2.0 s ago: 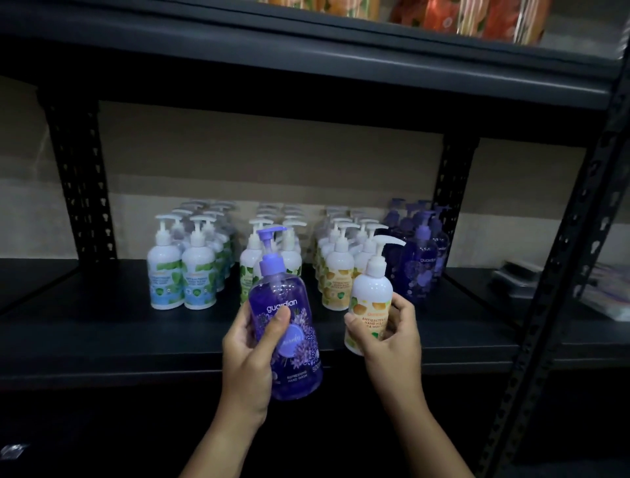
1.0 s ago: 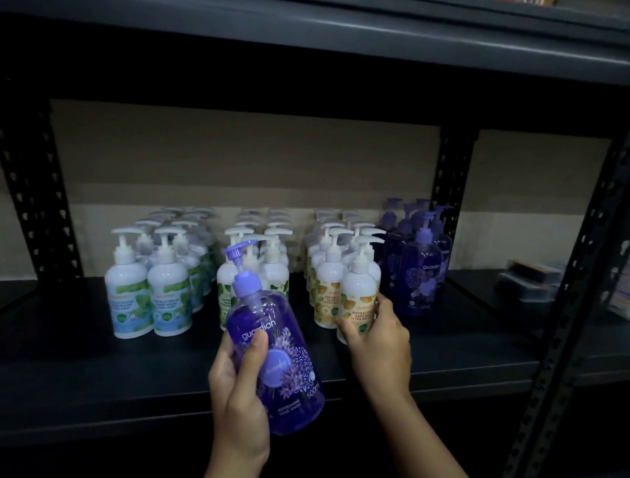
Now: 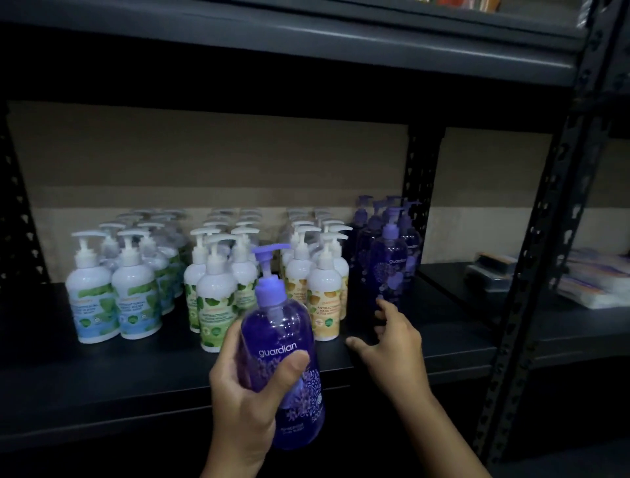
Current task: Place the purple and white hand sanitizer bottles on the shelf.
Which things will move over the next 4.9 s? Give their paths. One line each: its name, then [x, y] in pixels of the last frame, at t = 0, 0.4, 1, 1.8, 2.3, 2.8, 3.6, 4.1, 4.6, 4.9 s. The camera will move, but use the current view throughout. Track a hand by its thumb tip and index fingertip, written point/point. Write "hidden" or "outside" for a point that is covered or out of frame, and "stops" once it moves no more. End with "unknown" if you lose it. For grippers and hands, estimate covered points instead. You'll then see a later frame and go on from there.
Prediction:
purple pump bottle: [281, 361] [379, 341] [438, 296] [440, 281] [432, 267] [423, 260] [420, 257] [421, 258] [425, 262] [425, 262]
left hand: [307, 360]/[274, 313] [406, 332]/[370, 294] [465, 295]/[432, 263] [458, 287]/[416, 249] [445, 273]/[420, 248] [434, 271]/[411, 246] [430, 272]/[407, 245] [424, 273]/[413, 240] [428, 297]/[426, 251] [386, 345]/[397, 327]
right hand: [346, 340]/[378, 297] [431, 339]/[445, 323] [461, 337]/[469, 324] [445, 335]/[468, 310] [450, 324]/[468, 302] [445, 323]/[460, 301] [446, 323]/[458, 302] [445, 324]/[456, 304] [439, 327]/[449, 307] [382, 371]/[383, 350]

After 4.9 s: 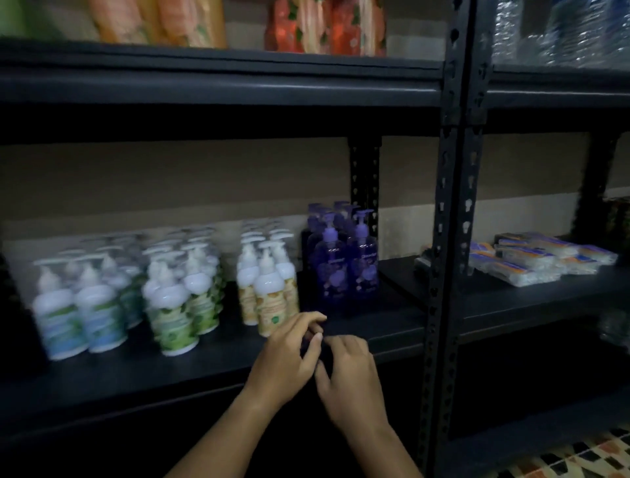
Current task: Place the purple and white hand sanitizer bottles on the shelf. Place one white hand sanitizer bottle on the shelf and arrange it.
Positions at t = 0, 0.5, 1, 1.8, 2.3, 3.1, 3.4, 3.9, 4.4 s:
left hand: [318, 335]/[325, 318] outside outside outside outside outside outside outside outside
right hand: [314, 357]/[318, 340] outside outside outside outside [80, 430]/[86, 393] [75, 432]/[84, 392] [67, 439]/[82, 391] [66, 441]/[83, 391]

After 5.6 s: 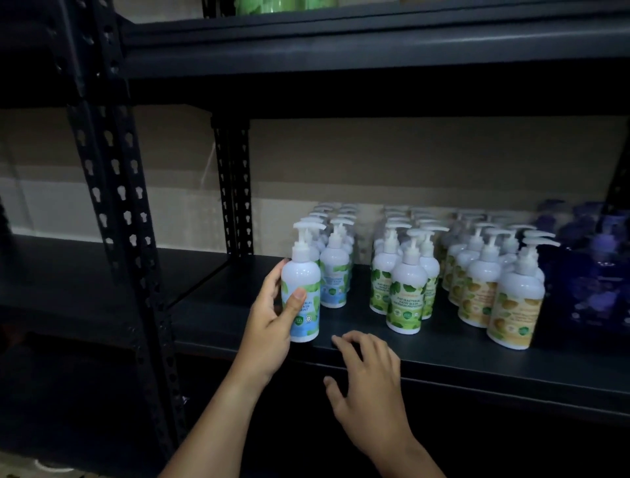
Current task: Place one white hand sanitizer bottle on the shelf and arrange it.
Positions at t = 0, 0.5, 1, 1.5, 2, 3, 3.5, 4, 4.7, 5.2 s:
white pump bottle with blue label: [301, 292] [307, 294] [309, 286] [310, 281] [310, 280] [315, 279] stops
left hand: [302, 294]/[292, 264] [311, 298]/[289, 264] [319, 311]/[299, 277] [319, 305]/[300, 276] [321, 303]/[300, 273] [300, 257]/[279, 256] [328, 294]/[299, 240] [326, 280]/[302, 236] [299, 237]/[322, 246] [292, 232]/[325, 246]
right hand: [325, 383]/[333, 342] [327, 385]/[334, 341] [324, 387]/[332, 343] [317, 386]/[330, 343] [312, 386]/[327, 343] [309, 308]/[352, 266] [292, 309]/[353, 236] [296, 310]/[348, 235] [299, 302]/[347, 233] [295, 309]/[344, 233]

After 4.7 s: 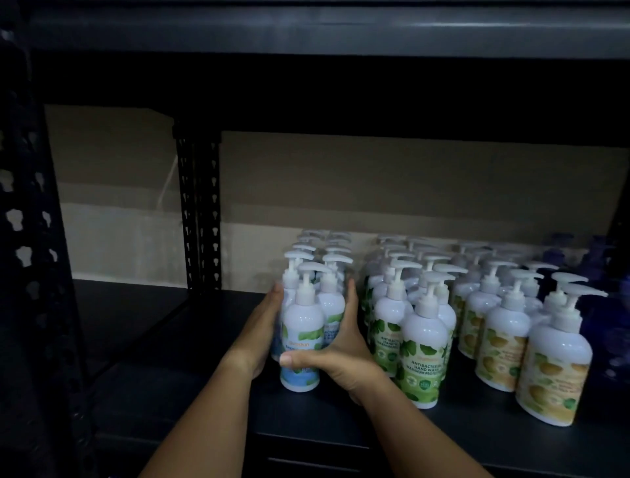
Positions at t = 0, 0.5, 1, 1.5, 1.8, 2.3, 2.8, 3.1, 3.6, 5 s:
left hand: [281, 278]/[309, 286] [272, 270]/[311, 284] [248, 280]/[260, 287] [428, 388]/[388, 339] [443, 385]/[379, 293] [448, 370]/[386, 278] [452, 367]/[370, 276] [455, 371]/[370, 277] [451, 377]/[376, 276] [594, 398]/[492, 289]
right hand: [282, 369]/[343, 272] [275, 378]/[340, 272] [289, 402]/[354, 295] [414, 405]/[460, 340] [408, 408]/[490, 294] [415, 396]/[462, 286] [412, 394]/[465, 287] [412, 396]/[472, 285] [409, 398]/[474, 288] [553, 414]/[607, 304]

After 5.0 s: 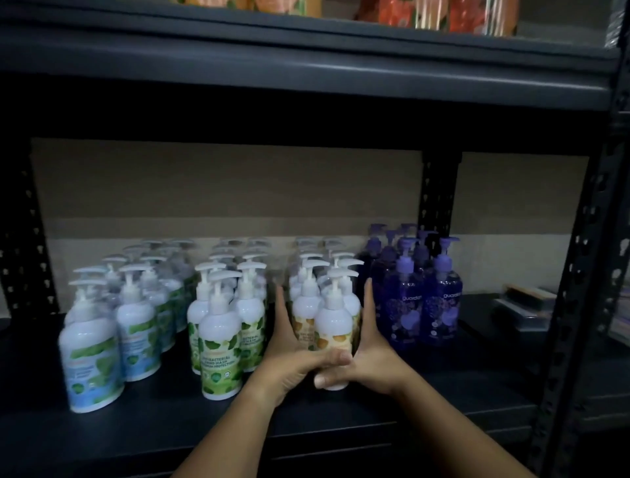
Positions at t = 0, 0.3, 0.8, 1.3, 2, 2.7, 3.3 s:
left hand: [349, 361]/[290, 280] [347, 354]/[299, 279] [345, 357]/[306, 280] [351, 378]/[283, 293] [447, 329]/[369, 296] [428, 298]/[379, 272] [438, 308]/[380, 274]
right hand: [317, 382]/[373, 281] [315, 380]/[356, 277] [312, 382]/[357, 280] [327, 399]/[374, 290] [422, 332]/[479, 292] [406, 338]/[469, 271] [405, 351]/[477, 276]

